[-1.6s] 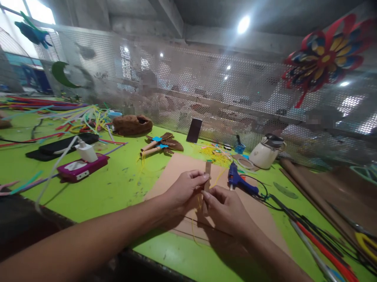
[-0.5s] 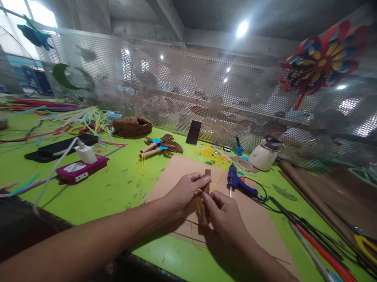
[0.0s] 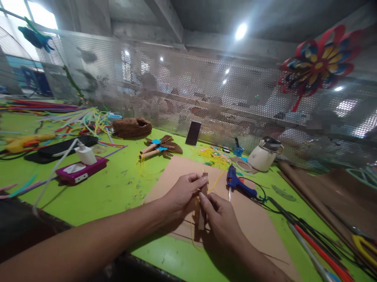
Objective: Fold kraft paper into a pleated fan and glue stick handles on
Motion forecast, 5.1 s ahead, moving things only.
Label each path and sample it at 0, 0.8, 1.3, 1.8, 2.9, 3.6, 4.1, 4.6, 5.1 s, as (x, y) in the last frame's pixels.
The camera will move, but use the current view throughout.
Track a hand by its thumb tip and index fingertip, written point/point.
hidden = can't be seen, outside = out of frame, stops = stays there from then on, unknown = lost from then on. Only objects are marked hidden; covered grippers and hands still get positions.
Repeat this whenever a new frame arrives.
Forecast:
pleated kraft paper strip: (203, 201) (199, 196) (201, 182) (215, 175) (220, 176) (211, 174) (218, 181) stops
yellow string: (196, 210) (192, 218) (193, 216) (205, 193) (217, 199) (218, 195) (226, 204) (225, 202) (223, 203)
left hand: (209, 179)/(205, 185) (201, 170)/(196, 176) (193, 161)/(201, 168) (187, 155)/(193, 158) (214, 178)/(214, 175) (208, 179)/(211, 173) (214, 188)/(217, 183) (212, 187)/(216, 182) (210, 187)/(215, 184)
right hand: (201, 197)/(204, 212) (195, 207)/(201, 220) (203, 198)/(205, 210) (219, 192)/(215, 190) (225, 187)/(228, 170) (235, 185)/(231, 188) (230, 189)/(229, 171) (233, 192)/(231, 168) (230, 190)/(226, 172)

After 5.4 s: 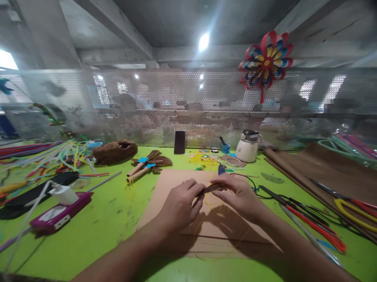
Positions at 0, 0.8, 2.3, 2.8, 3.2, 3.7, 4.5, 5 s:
pleated kraft paper strip: (209, 189) (199, 185) (196, 198) (196, 200) (196, 199) (191, 199) (192, 223) (204, 175)
yellow string: (217, 211) (200, 208) (196, 229) (194, 236) (197, 231) (197, 229) (216, 237) (199, 203)
left hand: (202, 197)/(208, 193) (194, 178)/(202, 183) (201, 187)/(202, 190) (201, 187)/(202, 191) (200, 187)/(202, 190) (201, 188)/(202, 192) (209, 210)/(212, 221) (180, 182)/(183, 174)
right hand: (215, 193)/(210, 185) (213, 202)/(207, 198) (199, 204)/(197, 209) (202, 203)/(198, 208) (201, 203)/(202, 211) (202, 208)/(207, 215) (213, 213)/(206, 214) (219, 184)/(221, 186)

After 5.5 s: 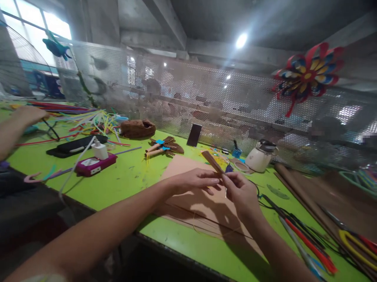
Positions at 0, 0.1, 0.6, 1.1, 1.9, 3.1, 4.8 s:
pleated kraft paper strip: (214, 165) (216, 164) (208, 169) (208, 171) (169, 141) (183, 148) (152, 141)
yellow string: (206, 204) (208, 202) (208, 206) (200, 208) (212, 225) (191, 185) (172, 193)
left hand: (218, 184)/(226, 184) (219, 177)/(228, 180) (216, 170)/(218, 170) (212, 176)/(215, 179) (169, 139)/(172, 135) (185, 148)/(189, 147) (155, 137)/(158, 136)
right hand: (223, 176)/(224, 179) (220, 177)/(221, 181) (211, 181)/(213, 186) (207, 183)/(209, 191) (249, 261)/(218, 248) (211, 158)/(214, 163) unknown

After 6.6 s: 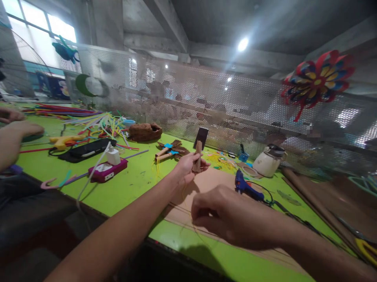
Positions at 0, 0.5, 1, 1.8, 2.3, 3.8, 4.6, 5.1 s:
pleated kraft paper strip: (197, 157) (204, 165) (206, 167) (211, 169) (212, 173) (206, 160) (222, 165) (216, 163)
yellow string: (188, 208) (194, 189) (196, 191) (193, 196) (194, 198) (194, 190) (196, 195) (193, 200)
left hand: (200, 156)/(203, 156) (207, 163)/(209, 164) (208, 164)/(212, 167) (215, 167)/(217, 173) (214, 168)/(221, 176) (208, 159)/(211, 161) (224, 167)/(227, 172) (218, 164)/(219, 169)
right hand: (204, 214)/(205, 223) (215, 160)/(214, 164) (220, 160)/(220, 164) (219, 166)/(223, 168) (218, 165)/(221, 168) (213, 190)/(213, 193) (227, 170)/(221, 178) (211, 181)/(208, 189)

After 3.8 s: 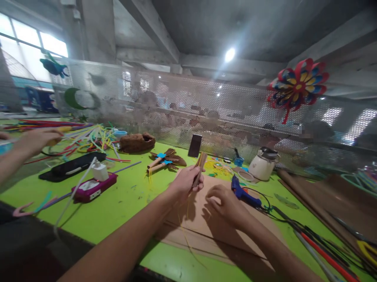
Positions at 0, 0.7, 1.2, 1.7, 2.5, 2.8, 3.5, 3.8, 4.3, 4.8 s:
pleated kraft paper strip: (199, 170) (215, 175) (209, 173) (207, 176) (223, 190) (218, 182) (210, 179) stops
yellow string: (188, 204) (189, 210) (188, 215) (192, 214) (189, 231) (189, 221) stops
blue hot glue gun: (240, 191) (240, 191) (240, 191) (240, 191) (240, 191) (240, 191) (242, 188) (250, 177) (240, 185) (242, 184)
left hand: (201, 169)/(204, 171) (216, 177)/(220, 181) (211, 174)/(213, 179) (210, 177)/(210, 182) (229, 199)/(230, 200) (219, 192)/(220, 194) (213, 187)/(215, 188) (214, 186)/(214, 189) (216, 186)/(216, 189) (216, 187)/(217, 187)
right hand: (208, 201)/(209, 205) (220, 179)/(216, 188) (206, 192)/(203, 200) unknown

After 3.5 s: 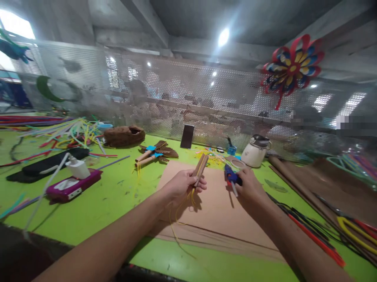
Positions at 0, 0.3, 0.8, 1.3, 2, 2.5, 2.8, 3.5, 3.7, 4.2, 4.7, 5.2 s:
yellow string: (176, 215) (176, 216) (175, 217) (175, 217) (176, 219) (178, 219) (178, 219) (182, 221) stops
blue hot glue gun: (232, 176) (237, 165) (225, 171) (225, 169) (229, 167) (234, 163) (237, 161) (242, 158) (243, 157) (243, 158) (240, 160) (237, 162)
left hand: (202, 178)/(204, 179) (203, 177)/(204, 180) (205, 177)/(206, 180) (205, 178)/(206, 178) (206, 177)/(206, 181) (207, 179)/(206, 182) stops
right hand: (234, 180)/(234, 178) (238, 173)/(231, 178) (229, 181)/(226, 192) (231, 180)/(229, 191) (233, 178)/(233, 190) (236, 175)/(235, 186) (237, 173)/(238, 186) (240, 170)/(240, 182) (240, 170)/(240, 181) (241, 170)/(240, 182) (240, 172)/(235, 180) (238, 173)/(234, 179)

